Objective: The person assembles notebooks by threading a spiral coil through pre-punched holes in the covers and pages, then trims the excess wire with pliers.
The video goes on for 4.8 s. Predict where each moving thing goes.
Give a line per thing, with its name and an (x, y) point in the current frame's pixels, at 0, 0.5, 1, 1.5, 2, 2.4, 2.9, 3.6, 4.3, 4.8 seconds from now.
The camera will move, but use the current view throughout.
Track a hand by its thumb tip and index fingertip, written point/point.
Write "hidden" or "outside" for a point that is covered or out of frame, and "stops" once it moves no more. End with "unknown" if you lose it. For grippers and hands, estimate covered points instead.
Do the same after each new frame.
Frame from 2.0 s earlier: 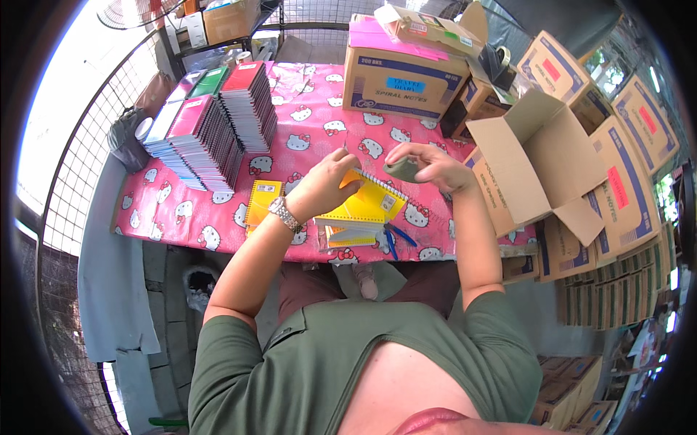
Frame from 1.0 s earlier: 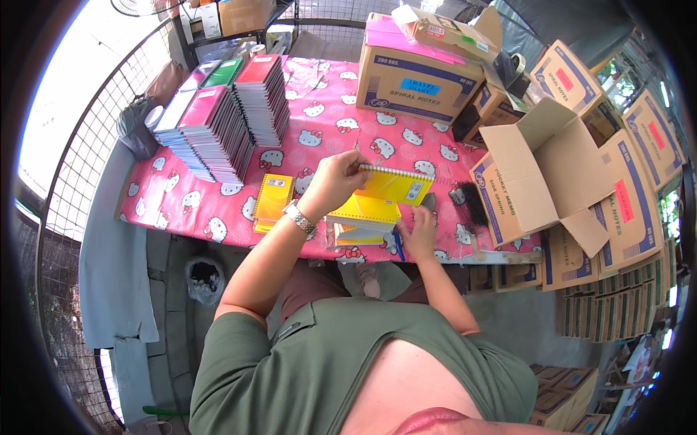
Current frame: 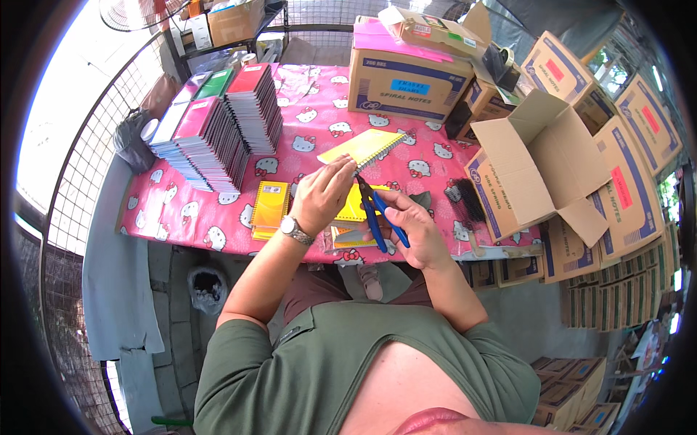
blue-handled pliers: (377, 212) (403, 238) stops
yellow notebook: (363, 148) (275, 218) (272, 203) stops
yellow notebook: (355, 204) (355, 204) (367, 198) (373, 201) (362, 201) (364, 199) (362, 190) (365, 187) (365, 192) (374, 204)
black spiral coil: hidden hidden (457, 193) (417, 205) (423, 206) (424, 207) (425, 202) (419, 196) (422, 201) (424, 204)
left hand: (349, 176)/(354, 161) (286, 181)/(287, 175) (366, 228)/(373, 214) (362, 218)/(371, 216) (368, 227)/(379, 216) (360, 230)/(365, 221) (366, 199)/(384, 183) (391, 195)/(387, 186) (390, 199)/(391, 185) (379, 200)/(378, 180)
right hand: (389, 212)/(373, 193) (410, 220)/(417, 205) (462, 198)/(462, 189) (405, 206)/(401, 195) (412, 206)/(409, 196) (412, 207)/(409, 196) (412, 202)/(410, 189) (409, 204)/(408, 195) (408, 204)/(419, 200) (431, 198)/(405, 185)

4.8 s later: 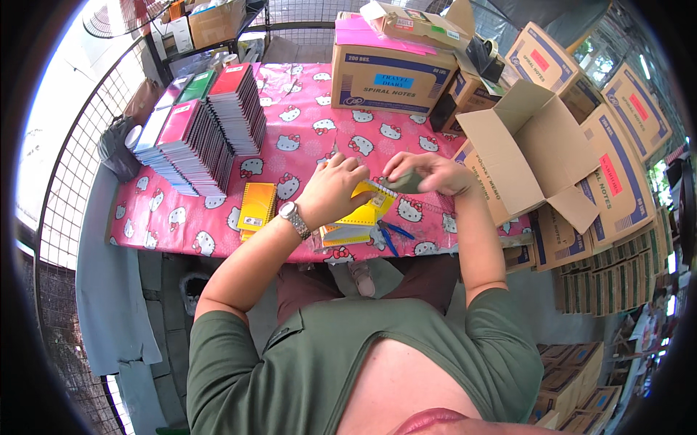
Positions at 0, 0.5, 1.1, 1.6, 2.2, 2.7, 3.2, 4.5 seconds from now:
blue-handled pliers: (390, 233) (390, 233) (390, 233) (404, 201) (384, 199) (388, 234) stops
dark green grip pad: (404, 182) (386, 168) (413, 196) hidden hidden (407, 198) (407, 198) hidden
yellow notebook: (360, 202) (363, 198) (372, 190) (381, 160) (325, 155) (256, 209) stops
yellow notebook: hidden hidden (337, 211) (337, 211) (337, 211) (337, 211) (348, 203) (345, 192)
black spiral coil: (411, 199) (384, 187) (378, 176) (384, 156) (324, 147) hidden hidden hidden
black spiral coil: hidden hidden hidden hidden hidden hidden (446, 185) (393, 191)
left hand: (365, 197)/(363, 178) (352, 185)/(350, 167) (356, 178)/(351, 166) (359, 172)/(358, 161) (297, 171)/(293, 158) (237, 214)/(233, 208) (348, 230)/(351, 220) (367, 198)/(369, 185)
right hand: (417, 192)/(390, 181) (395, 182)/(375, 167) (399, 205)/(411, 187) (392, 215)/(407, 188) (383, 207)/(383, 185) (426, 202)/(435, 194) (455, 186)/(456, 179) (387, 192)/(383, 175)

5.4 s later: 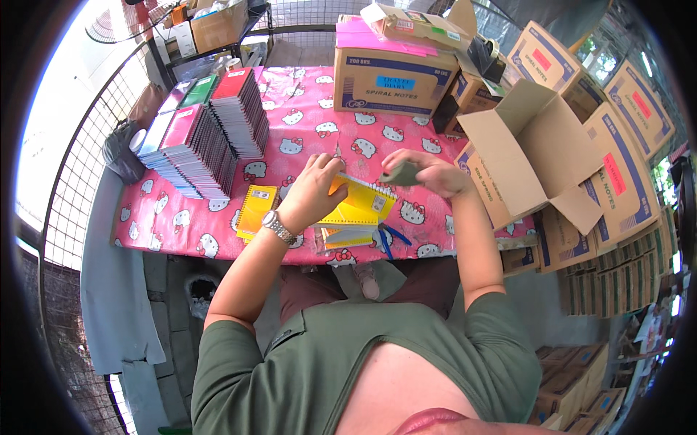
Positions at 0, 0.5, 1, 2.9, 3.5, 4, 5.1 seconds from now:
dark green grip pad: (402, 174) (382, 170) (373, 173) (413, 194) (413, 194) hidden (404, 195)
yellow notebook: (360, 200) (358, 199) (357, 198) (257, 210) stops
yellow notebook: hidden hidden hidden (346, 205) (356, 200) (344, 189) (349, 193)
black spiral coil: (379, 189) (369, 183) (366, 183) hidden hidden hidden hidden
black spiral coil: hidden hidden hidden hidden (449, 182) (408, 195) hidden
left hand: (345, 187)/(344, 170) (346, 186)/(345, 172) (343, 186)/(341, 170) (298, 181)/(299, 165) (356, 216)/(366, 205) (365, 192)/(368, 183) (374, 199)/(375, 185)
right hand: (408, 185)/(388, 175) (406, 177)/(378, 166) (381, 181)/(375, 170) (444, 200)/(451, 196) (434, 180)/(433, 170) (399, 196)/(393, 183) (402, 202)/(408, 194)

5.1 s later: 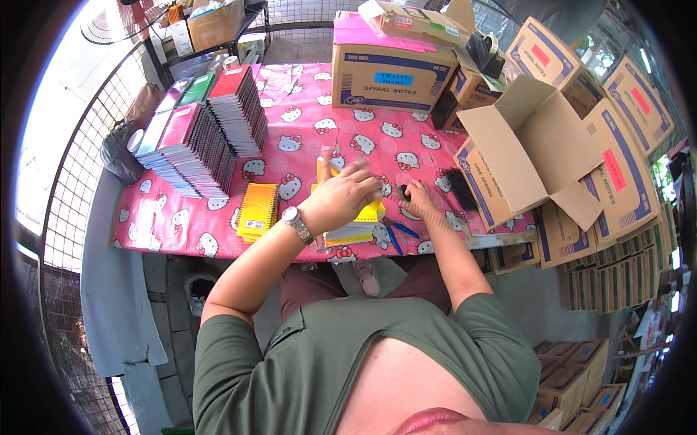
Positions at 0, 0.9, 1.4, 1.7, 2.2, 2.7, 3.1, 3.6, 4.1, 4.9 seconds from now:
blue-handled pliers: (395, 231) (395, 231) (395, 231) (390, 235) (360, 204) (396, 217) (394, 230) stops
dark green grip pad: (403, 192) (376, 177) (410, 190) (415, 194) (415, 194) (415, 194) (415, 194) (415, 194) hidden hidden
yellow notebook: (348, 191) (359, 198) (365, 189) (366, 172) (369, 170) (258, 191) (253, 210) stops
yellow notebook: hidden hidden (342, 209) (342, 209) (342, 209) (342, 209) (342, 209) (357, 200) (345, 188) (343, 195)
black spiral coil: hidden (371, 184) (372, 175) (368, 158) (372, 160) hidden hidden hidden hidden hidden
black spiral coil: hidden hidden hidden hidden hidden hidden hidden (453, 177) (410, 193) (399, 199)
left hand: (374, 197)/(374, 183) (348, 184)/(346, 169) (349, 177)/(345, 164) (349, 173)/(345, 172) (349, 182)/(346, 176) (245, 198)/(244, 191) (287, 200)/(283, 187) (358, 215)/(364, 202) (369, 194)/(368, 184) (369, 197)/(367, 189)
right hand: (401, 200)/(407, 191) (406, 181)/(380, 169) (404, 197)/(410, 180) (389, 240)/(399, 223) (371, 212)/(373, 190) (396, 219)/(401, 206) (444, 201)/(450, 197) (454, 186)/(450, 178) (395, 191)/(390, 178) (390, 204)/(389, 188)

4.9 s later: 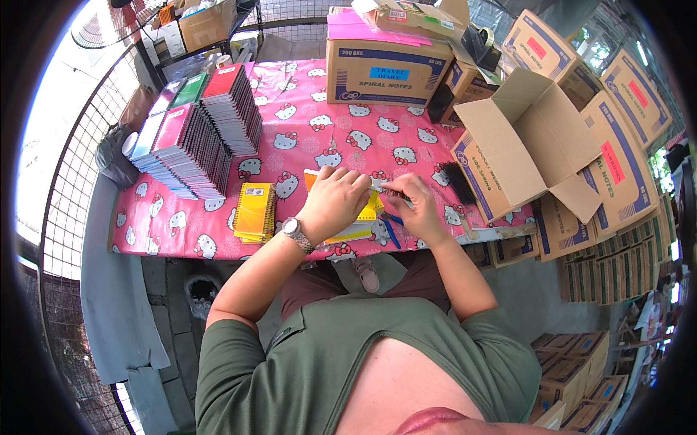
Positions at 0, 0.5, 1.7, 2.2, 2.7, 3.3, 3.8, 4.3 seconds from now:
blue-handled pliers: (390, 226) (390, 226) (390, 226) (390, 226) (390, 228) (359, 219) (392, 225) (395, 230)
dark green grip pad: hidden hidden (378, 171) (372, 170) (405, 188) stops
yellow notebook: (341, 192) (339, 194) (354, 197) (357, 195) (361, 173) (366, 169) (254, 207) (254, 207)
black spiral coil: (397, 195) (392, 196) (367, 182) (364, 180) (362, 159) (365, 162) hidden hidden
left hand: (367, 194)/(364, 185) (366, 201)/(368, 185) (343, 183)/(341, 168) (344, 184)/(341, 167) (340, 173)/(337, 168) (338, 181)/(338, 172) (261, 166)/(260, 164) (343, 203)/(345, 190)
right hand: (389, 200)/(387, 184) (391, 183)/(387, 166) (402, 181)/(375, 167) (381, 179)/(375, 168) (387, 233)/(397, 215) (365, 216)/(360, 192) (390, 233)/(395, 210) (447, 199)/(450, 195)

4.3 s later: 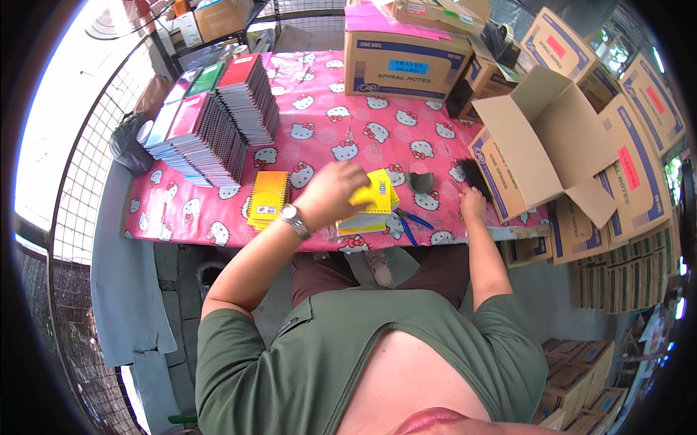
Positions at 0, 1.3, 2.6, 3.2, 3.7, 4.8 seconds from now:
blue-handled pliers: (409, 223) (409, 223) (409, 223) (409, 223) (407, 226) (392, 191)
dark green grip pad: (421, 182) hidden (405, 159) (395, 164) (426, 182) (426, 182)
yellow notebook: (368, 192) (357, 182) (365, 191) (371, 190) (373, 170) (336, 152)
black spiral coil: hidden (413, 179) (380, 177) (381, 173) (377, 153) (329, 139)
left hand: (357, 194)/(359, 181) (383, 190)/(386, 174) (353, 174)/(351, 159) (355, 174)/(350, 158) (353, 167)/(347, 159) (307, 170)/(305, 160)
right hand: (461, 194)/(465, 190) (409, 186)/(405, 167) (416, 174)/(387, 155) (400, 176)/(396, 166) (408, 233)/(418, 212) (389, 203)/(390, 179)

